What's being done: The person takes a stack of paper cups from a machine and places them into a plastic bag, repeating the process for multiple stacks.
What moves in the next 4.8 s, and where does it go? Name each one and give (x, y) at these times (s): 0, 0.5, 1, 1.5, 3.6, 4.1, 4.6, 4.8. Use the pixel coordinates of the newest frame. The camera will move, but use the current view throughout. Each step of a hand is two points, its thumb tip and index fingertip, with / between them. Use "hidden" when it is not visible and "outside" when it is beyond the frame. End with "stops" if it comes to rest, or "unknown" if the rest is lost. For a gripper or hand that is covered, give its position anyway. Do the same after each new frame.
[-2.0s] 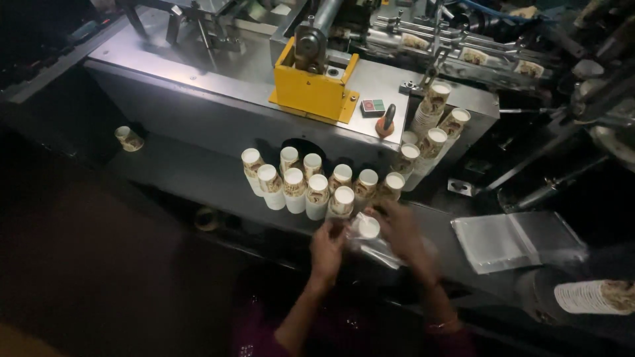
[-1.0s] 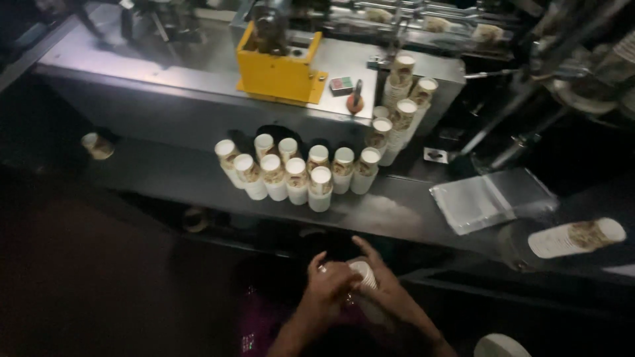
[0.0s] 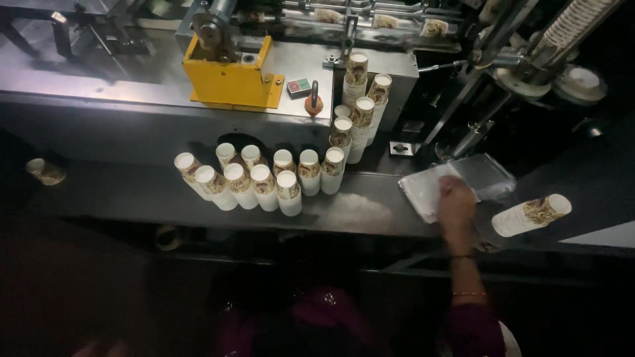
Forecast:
clear plastic bag: hidden (339, 286) (320, 296) (316, 329) hidden hidden hidden hidden
clear plastic bag: hidden hidden hidden hidden hidden hidden (323, 276) (320, 290)
right hand: (436, 185)/(440, 188) (347, 274)/(345, 269) (330, 278)/(319, 258) (320, 294)/(323, 298) (420, 196)/(422, 193) (433, 203)/(431, 203) (333, 279)/(338, 244) (335, 278)/(330, 252)

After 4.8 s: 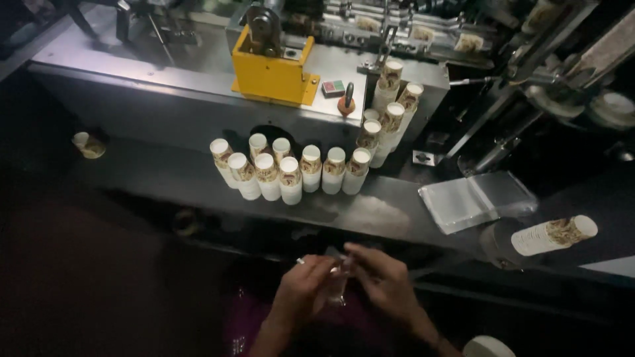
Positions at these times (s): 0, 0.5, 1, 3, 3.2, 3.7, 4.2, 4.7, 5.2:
stack of paper cups: (333, 171) (333, 171) (333, 171) (333, 171) (333, 171) (333, 171) (333, 171) (333, 171) (332, 205)
clear plastic bag: (337, 281) (345, 327) (353, 192) hidden hidden hidden hidden hidden hidden
clear plastic bag: hidden hidden hidden hidden hidden (331, 292) (337, 290) (330, 304) (337, 198)
left hand: (340, 279)/(339, 262) (337, 308)/(335, 308) (346, 181)/(346, 180) (160, 304)/(152, 291) (244, 261)/(234, 242) (325, 282)/(317, 275) (332, 284)/(335, 269) (323, 291)/(326, 290) (317, 202)/(315, 199)
right hand: (353, 270)/(350, 245) (352, 307)/(354, 311) (357, 161)/(360, 154) (461, 199)/(466, 200) (497, 188)/(496, 192) (356, 274)/(352, 268) (347, 280)/(342, 264) (348, 287)/(344, 290) (336, 191)/(334, 180)

